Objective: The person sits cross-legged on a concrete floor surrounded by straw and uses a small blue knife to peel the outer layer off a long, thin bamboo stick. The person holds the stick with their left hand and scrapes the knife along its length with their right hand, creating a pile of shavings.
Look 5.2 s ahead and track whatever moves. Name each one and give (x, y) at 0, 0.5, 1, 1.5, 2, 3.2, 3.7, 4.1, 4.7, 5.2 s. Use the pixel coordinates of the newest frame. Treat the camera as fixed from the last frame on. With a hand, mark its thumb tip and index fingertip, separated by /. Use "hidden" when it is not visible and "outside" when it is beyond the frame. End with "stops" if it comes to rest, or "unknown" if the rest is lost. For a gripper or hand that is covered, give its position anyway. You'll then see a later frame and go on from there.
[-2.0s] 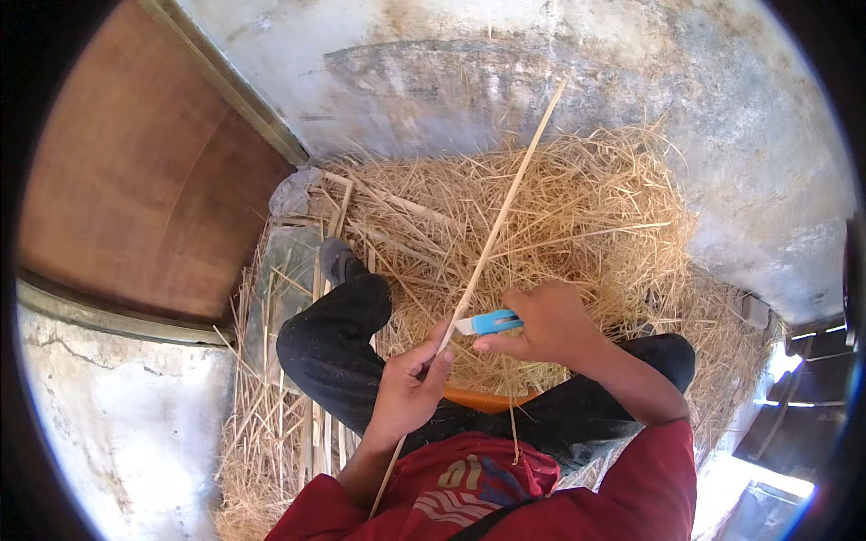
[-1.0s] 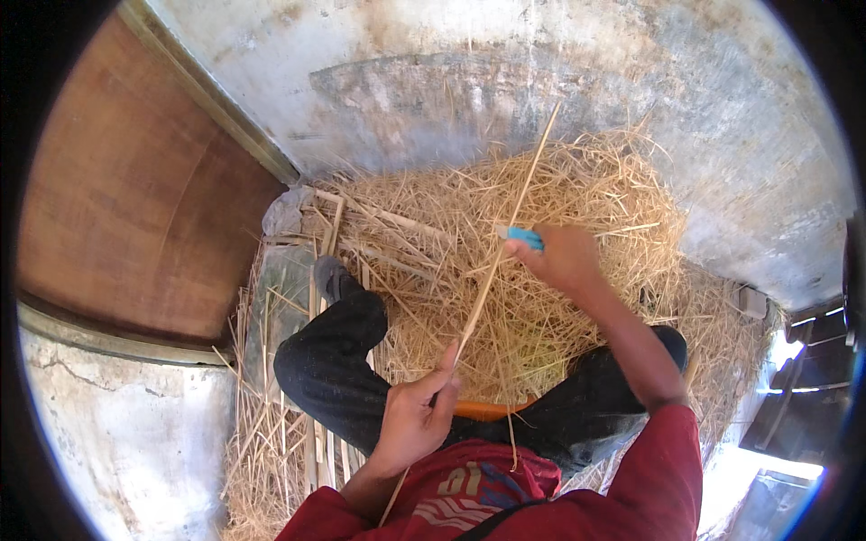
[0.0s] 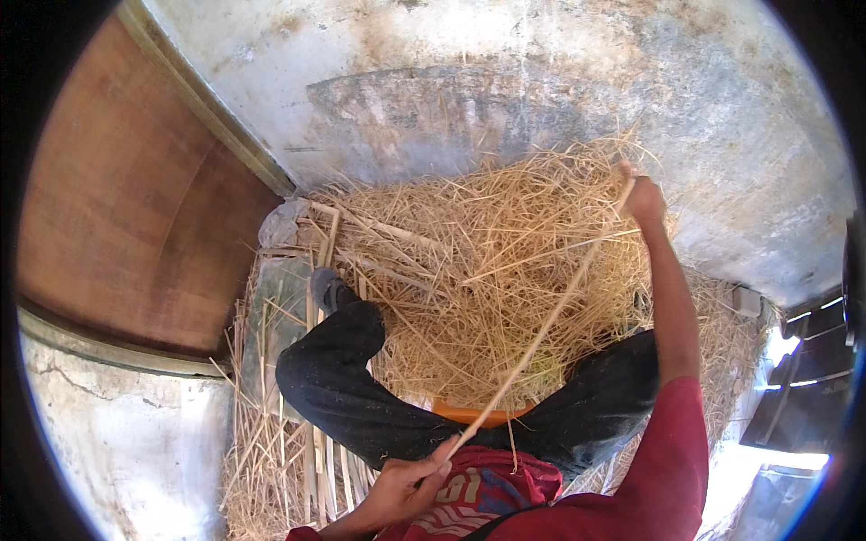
long thin bamboo stick: (525, 358) (476, 305) (474, 314) (509, 349) (476, 320) (467, 326) (468, 342) (471, 355) (459, 317) (476, 321)
small blue utility knife: (491, 316) (490, 325) (500, 292) (609, 175) (548, 225) (509, 267) (514, 276) (499, 296) (474, 329) (530, 231)
left hand: (445, 468)/(450, 441) (450, 390)/(450, 356) (452, 399)/(450, 365) (455, 459)/(458, 428) (442, 416)/(442, 385) (438, 417)/(436, 390) (437, 433)/(437, 404) (427, 448)/(427, 425) (440, 397)/(441, 369) (446, 423)/(446, 391)
right hand: (619, 168)/(633, 193) (477, 348)/(514, 323) (485, 318)/(522, 287) (596, 167)/(614, 188) (530, 227)/(562, 247) (483, 290)/(519, 290) (501, 281)/(527, 282) (613, 172)/(620, 202) (467, 337)/(505, 317) (514, 238)/(544, 233)

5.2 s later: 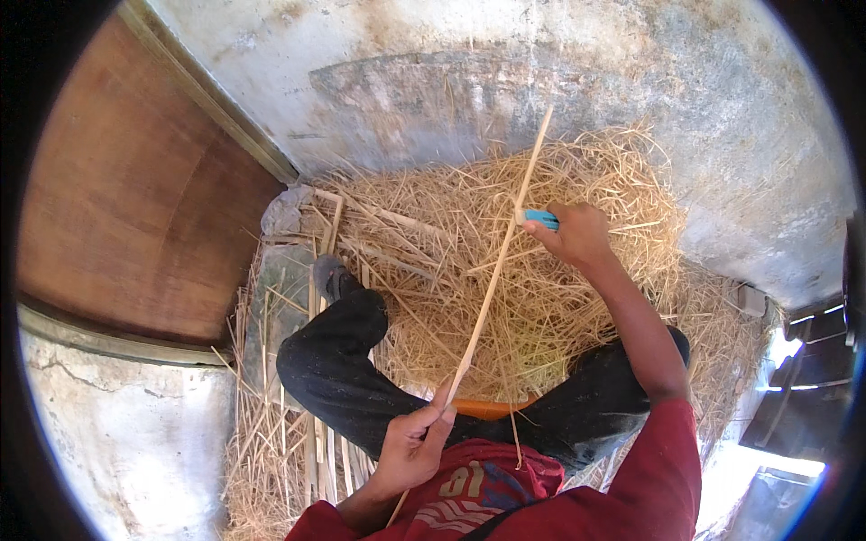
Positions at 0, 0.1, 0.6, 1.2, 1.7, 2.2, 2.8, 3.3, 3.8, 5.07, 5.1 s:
long thin bamboo stick: (483, 312) (488, 318) (444, 323) (468, 303) (468, 321) (470, 310) (474, 312) (451, 315) (502, 310) (471, 294) (472, 296)
small blue utility knife: (540, 219) (552, 198) (568, 203) (497, 281) (491, 281) (507, 247) (518, 227) (587, 209) (550, 206) (496, 298) (497, 295)
left hand: (449, 417)/(451, 385) (450, 428)/(452, 397) (412, 420)/(418, 395) (439, 382)/(451, 359) (441, 402)/(448, 377) (444, 398)/(447, 366) (445, 419)/(449, 387) (425, 406)/(433, 381) (467, 393)/(473, 367) (445, 393)/(448, 365) (445, 394)/(448, 365)
right hand: (524, 227)/(554, 222) (536, 193)/(564, 206) (544, 193)/(570, 222) (476, 308)/(518, 285) (477, 303)/(502, 283) (489, 273)/(524, 260) (505, 234)/(537, 225) (564, 206)/(584, 220) (525, 211)/(549, 228) (485, 321)/(523, 296) (487, 318)/(527, 294)

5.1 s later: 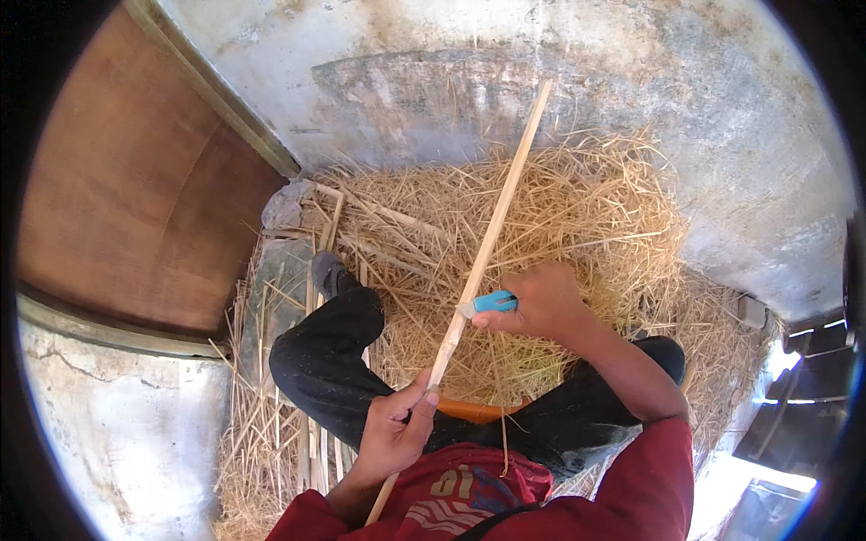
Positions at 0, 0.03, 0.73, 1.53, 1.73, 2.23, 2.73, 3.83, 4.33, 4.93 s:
long thin bamboo stick: (467, 298) (468, 299) (474, 312) (504, 339) (556, 365) (473, 307) (494, 331) (466, 308) (452, 313) (474, 322)
small blue utility knife: (492, 302) (493, 299) (509, 287) (602, 177) (585, 196) (522, 261) (567, 212) (581, 217) (483, 302) (538, 222)
left hand: (436, 397)/(440, 368) (436, 398)/(440, 369) (441, 409)/(442, 382) (439, 461)/(441, 433) (439, 487)/(448, 467) (430, 423)/(433, 391) (437, 462)/(439, 432) (412, 433)/(415, 408) (430, 398)/(428, 366) (439, 416)/(442, 392)
right hand: (480, 325)/(521, 300) (482, 322)/(524, 299) (492, 310)/(530, 286) (587, 176)/(608, 189) (646, 159)/(651, 182) (503, 275)/(534, 268) (549, 217)/(576, 222) (563, 216)/(575, 234) (465, 330)/(506, 306) (507, 242)/(536, 250)

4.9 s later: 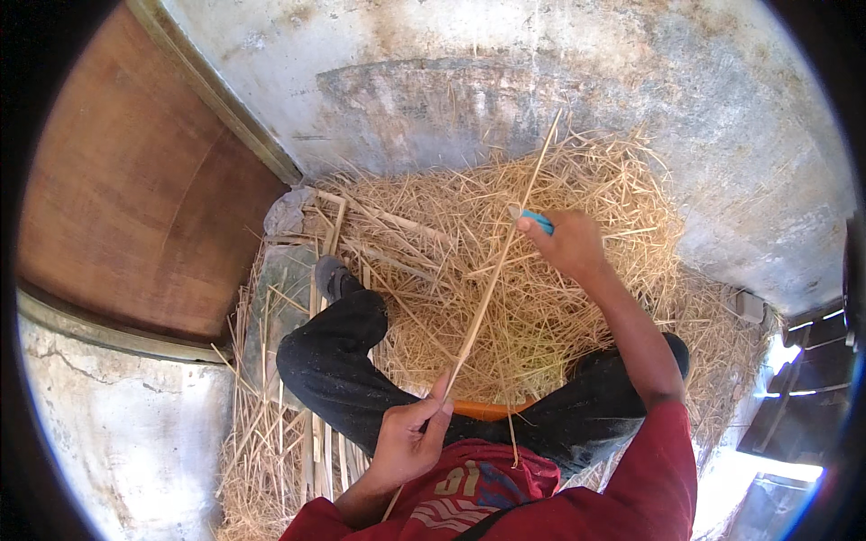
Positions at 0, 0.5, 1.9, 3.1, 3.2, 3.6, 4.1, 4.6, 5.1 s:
long thin bamboo stick: (479, 315) (458, 325) (444, 307) (490, 313) (496, 318) (469, 344) (474, 311) (497, 318) (484, 348)
small blue utility knife: (537, 220) (486, 309) (571, 215) (542, 218) (556, 202) (540, 223) (513, 255) (558, 202) (648, 163)
left hand: (446, 408)/(448, 384) (437, 406)/(435, 380) (418, 399)/(417, 374) (456, 407)/(457, 373) (461, 418)/(460, 382) (413, 460)/(415, 438) (444, 405)/(444, 371) (456, 429)/(457, 397) (420, 468)/(426, 447)
right hand: (508, 238)/(536, 248) (475, 325)/(507, 311) (549, 215)/(580, 240) (525, 234)/(556, 231) (539, 207)/(568, 216) (652, 161)/(651, 189) (491, 278)/(525, 268) (531, 215)/(562, 223) (656, 153)/(638, 186)

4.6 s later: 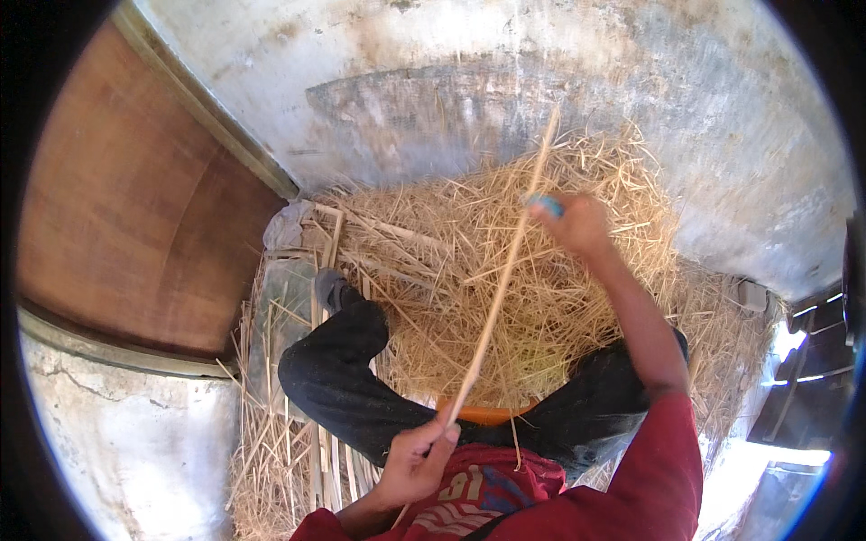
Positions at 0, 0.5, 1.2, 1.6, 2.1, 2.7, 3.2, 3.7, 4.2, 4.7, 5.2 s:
long thin bamboo stick: (490, 323) (480, 353) (475, 344) (460, 341) (463, 355) (456, 350) (495, 363) (461, 347) (460, 322) (455, 323) (452, 331)
small blue utility knife: (547, 204) (636, 159) (534, 224) (492, 304) (516, 260) (506, 277) (526, 242) (545, 208) (522, 220) (476, 318) (514, 251)
left hand: (454, 434)/(454, 403) (421, 474)/(427, 453) (474, 376)/(478, 347) (458, 386)/(455, 353) (455, 409)/(455, 379) (439, 405)/(451, 378) (460, 438)/(472, 418) (447, 391)/(460, 367) (430, 411)/(434, 382) (430, 414)/(431, 381) (427, 426)/(427, 395)
right hand: (520, 219)/(552, 225) (643, 148)/(628, 183) (504, 228)/(517, 254) (482, 322)/(525, 304) (505, 264)/(539, 246) (490, 297)/(527, 278) (553, 185)/(577, 205) (510, 217)/(517, 238) (503, 225)/(523, 241) (470, 320)/(502, 302) (488, 278)/(516, 274)

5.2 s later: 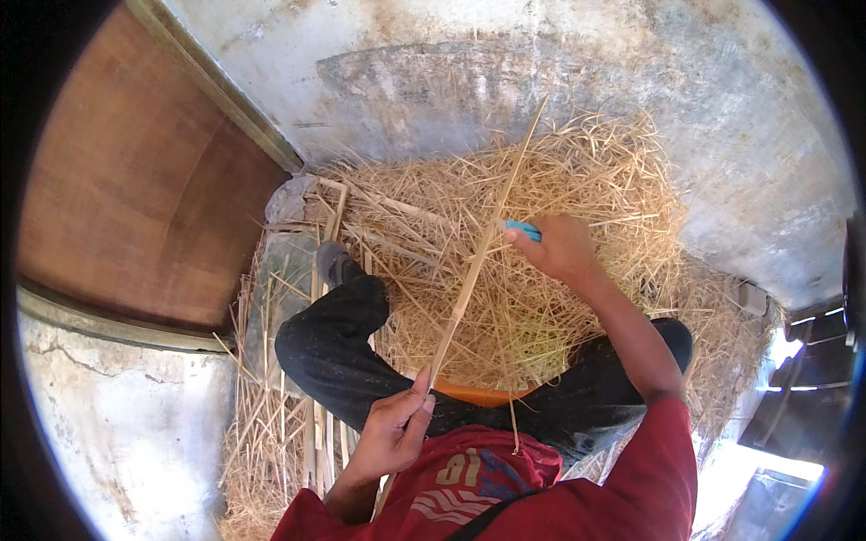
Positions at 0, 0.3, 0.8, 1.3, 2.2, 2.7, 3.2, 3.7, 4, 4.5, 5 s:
long thin bamboo stick: (459, 307) (463, 309) (465, 317) (489, 322) (487, 285) (487, 285) (484, 297) (473, 311) (480, 310) (481, 305) (496, 316)
small blue utility knife: (524, 230) (521, 242) (514, 258) (515, 261) (517, 265) (520, 239) (524, 240) (516, 248) (530, 225) (522, 235) (550, 210)
left hand: (429, 405)/(431, 373) (429, 414)/(430, 380) (425, 427)/(426, 391) (426, 440)/(435, 413) (466, 347)/(474, 321) (471, 355)/(474, 327) (463, 368)/(468, 338) (451, 380)/(458, 360) (457, 370)/(468, 350) (463, 364)/(475, 350) (469, 391)/(480, 367)
right hand: (496, 256)/(525, 254) (495, 258)/(526, 259) (501, 261)/(533, 250) (642, 138)/(633, 172) (500, 286)/(538, 262) (504, 251)/(538, 240) (505, 267)/(542, 254) (500, 258)/(523, 253) (510, 240)/(537, 244) (507, 243)/(542, 247) (536, 215)/(568, 224)

